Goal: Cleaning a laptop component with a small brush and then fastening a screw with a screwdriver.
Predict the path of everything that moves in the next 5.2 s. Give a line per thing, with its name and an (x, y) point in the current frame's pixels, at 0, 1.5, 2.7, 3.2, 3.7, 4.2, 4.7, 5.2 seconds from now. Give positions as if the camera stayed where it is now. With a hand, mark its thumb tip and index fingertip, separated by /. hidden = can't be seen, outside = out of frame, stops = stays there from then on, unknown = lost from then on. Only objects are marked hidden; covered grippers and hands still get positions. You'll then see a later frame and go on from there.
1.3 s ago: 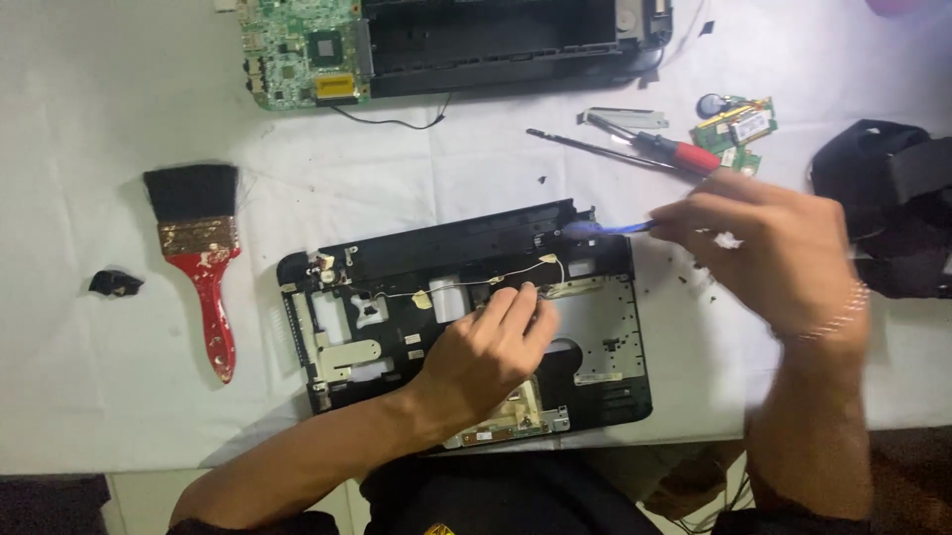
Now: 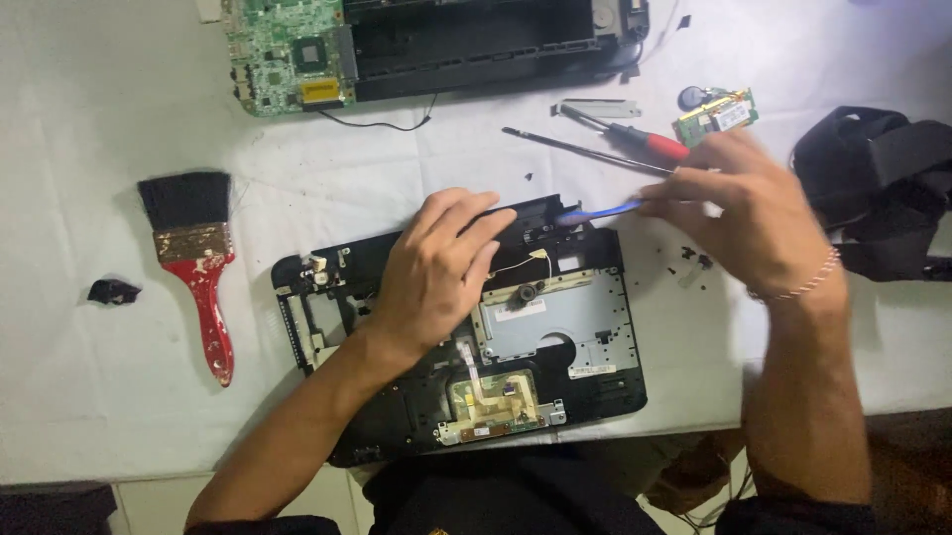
blue toothbrush: (640, 204) (661, 203) (611, 182) (598, 209) (579, 234) (575, 244) (608, 208) (581, 240)
small round black speaker: (527, 293) (527, 293) (524, 294) (515, 251) stops
left hand: (493, 244)/(510, 209) (529, 204)/(534, 198) (529, 300)/(519, 286) (514, 268)/(513, 237) (513, 270)/(518, 239) (503, 265)/(515, 240) stops
right hand: (646, 220)/(651, 201) (665, 216)/(663, 203) (616, 184)/(620, 177) (605, 215)/(600, 204) (591, 241)/(590, 233) (581, 250)/(582, 238) (614, 217)/(617, 202) (593, 246)/(590, 233)

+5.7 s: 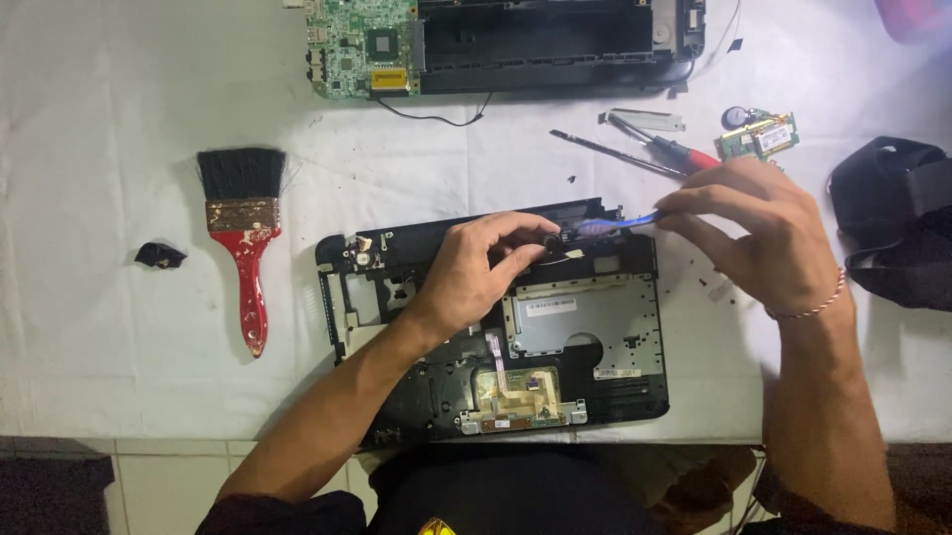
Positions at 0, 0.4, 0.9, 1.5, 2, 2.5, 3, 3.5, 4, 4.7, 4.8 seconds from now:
blue toothbrush: (653, 218) (652, 208) (621, 238) (635, 232) (646, 210) (651, 203) (637, 238) (636, 231) (646, 212) (630, 226) (620, 230)
left hand: (543, 252)/(555, 227) (545, 255)/(556, 232) (545, 253)/(556, 231) (548, 256)/(559, 233) (547, 255)/(559, 235) (545, 266)/(550, 246) (539, 257)/(546, 252) (539, 249)/(539, 246) (544, 253)/(532, 244) (541, 250)/(551, 226) (540, 251)/(551, 227)
right hand: (657, 231)/(661, 208) (657, 220)/(660, 201) (630, 238)/(630, 227) (645, 239)/(647, 219) (651, 218)/(658, 199) (651, 210)/(661, 199) (640, 249)/(641, 235) (639, 247)/(647, 236) (649, 223)/(652, 206) (629, 234)/(643, 222) (618, 235)/(635, 219)

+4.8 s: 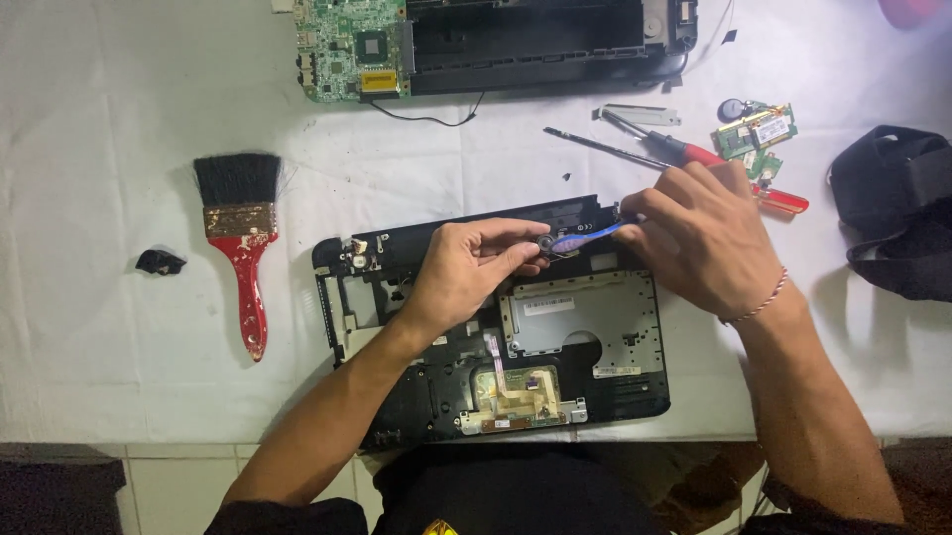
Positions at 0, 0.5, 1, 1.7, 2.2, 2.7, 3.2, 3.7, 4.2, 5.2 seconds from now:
blue toothbrush: (617, 227) (622, 227) (629, 216) (631, 206) (616, 220) (635, 206) (617, 220) (619, 224) (623, 218) (615, 218)
right hand: (615, 233)/(633, 216) (608, 244)/(637, 212) (614, 226)/(653, 205) (616, 212)/(659, 195) (599, 230)/(633, 204) (621, 209)/(660, 191) (602, 228)/(631, 197) (606, 233)/(635, 199) (608, 233)/(636, 199) (595, 231)/(625, 216)

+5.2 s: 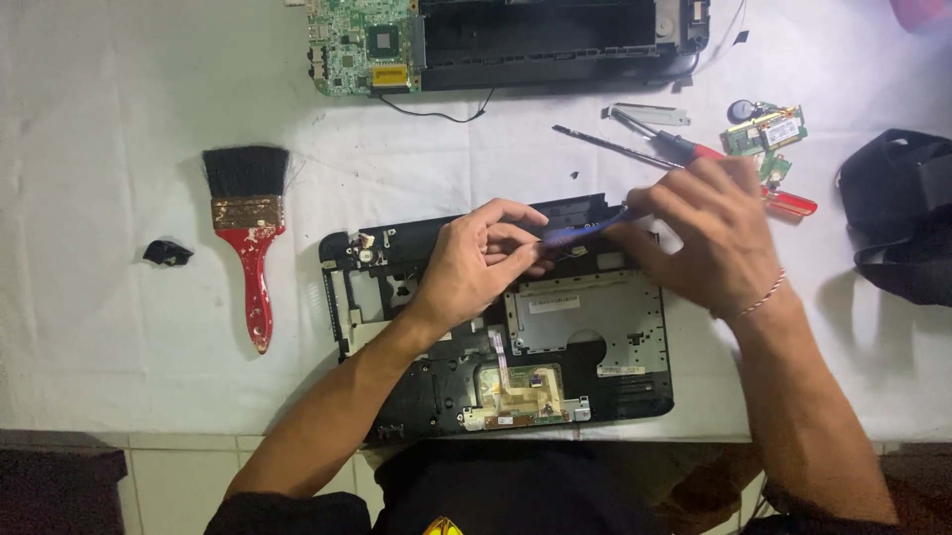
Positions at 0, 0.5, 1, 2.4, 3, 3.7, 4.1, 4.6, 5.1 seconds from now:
blue toothbrush: (622, 217) (625, 217) (642, 217) (616, 228) (635, 223) (643, 222) (683, 168) (695, 165) (706, 165)
small round black speaker: (552, 241) (552, 245) (553, 243) (552, 245) (555, 243) (554, 242) (557, 241) (570, 240) (618, 248)
left hand: (541, 251)/(545, 226) (542, 253)/(545, 225) (541, 251)/(543, 225) (539, 252)/(544, 226) (542, 252)/(544, 226) (542, 252)/(543, 229) (548, 252)/(549, 240) (557, 253)/(560, 238) (609, 253)/(607, 239)
right hand: (602, 230)/(632, 215) (607, 223)/(641, 216) (627, 219)/(663, 217) (596, 238)/(632, 227) (618, 231)/(651, 221) (633, 232)/(662, 219) (672, 165)/(703, 173) (684, 164)/(720, 176) (692, 169)/(725, 176)

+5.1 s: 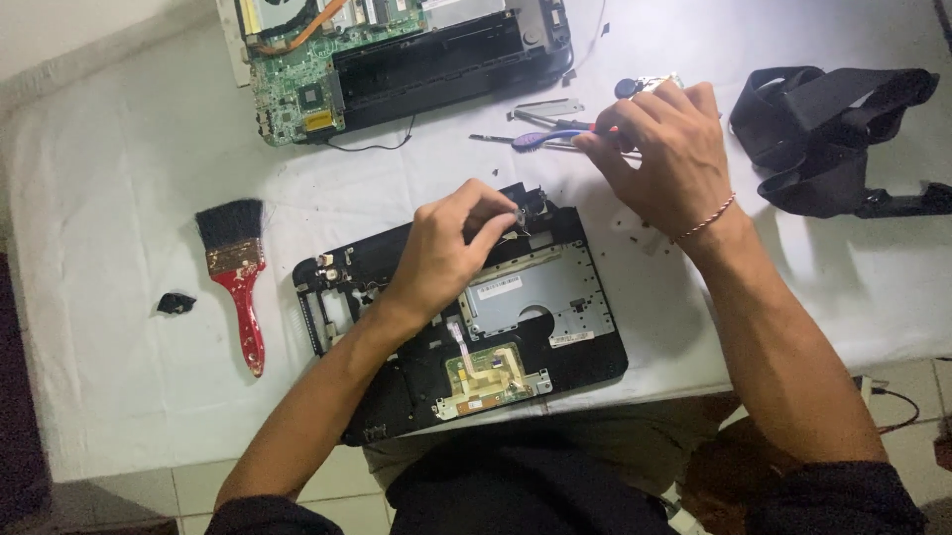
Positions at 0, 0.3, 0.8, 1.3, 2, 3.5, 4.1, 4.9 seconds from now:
blue toothbrush: (586, 132) (593, 130) (598, 126) (591, 125) (562, 165) (545, 165) (546, 165) (537, 167)
small round black speaker: (522, 215) (537, 200) stops
left hand: (516, 222)/(511, 210) (534, 202)/(530, 196) (537, 198)/(541, 197) (537, 214)/(525, 218) (538, 219)/(528, 225) (528, 220)/(524, 221) stops
right hand: (575, 138)/(606, 138) (580, 134)/(614, 143) (584, 129)/(620, 140) (584, 131)/(617, 139) (558, 174)/(571, 170) (550, 194)/(556, 189) (549, 191)/(558, 184) (548, 196)/(555, 181)

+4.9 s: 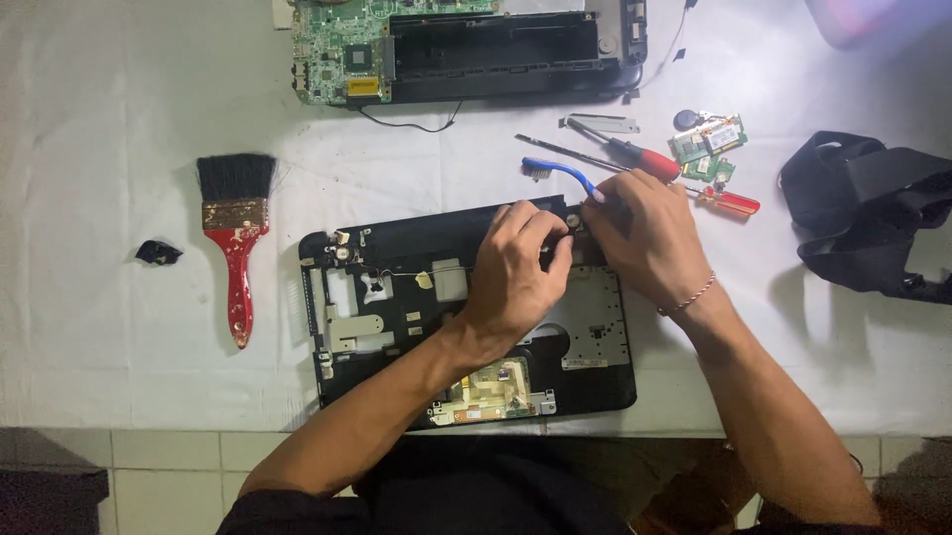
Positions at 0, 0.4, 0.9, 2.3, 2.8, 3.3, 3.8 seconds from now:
blue toothbrush: (589, 186) (602, 174) (643, 139) (656, 118) stops
screwdriver with red and black handle: (625, 149) (625, 149) (625, 149) hidden (595, 229) (594, 234) hidden
left hand: (565, 237)/(564, 234) (566, 252)/(571, 235) (517, 192)/(525, 170) (507, 205)/(505, 197) (505, 205)/(501, 195) (502, 204)/(501, 198) (503, 205)/(509, 192)
right hand: (588, 215)/(597, 201) (596, 209)/(612, 179) (642, 161)/(651, 177) (675, 139)/(673, 117) (586, 234)/(572, 216) (582, 230)/(565, 215) (636, 167)/(636, 150)

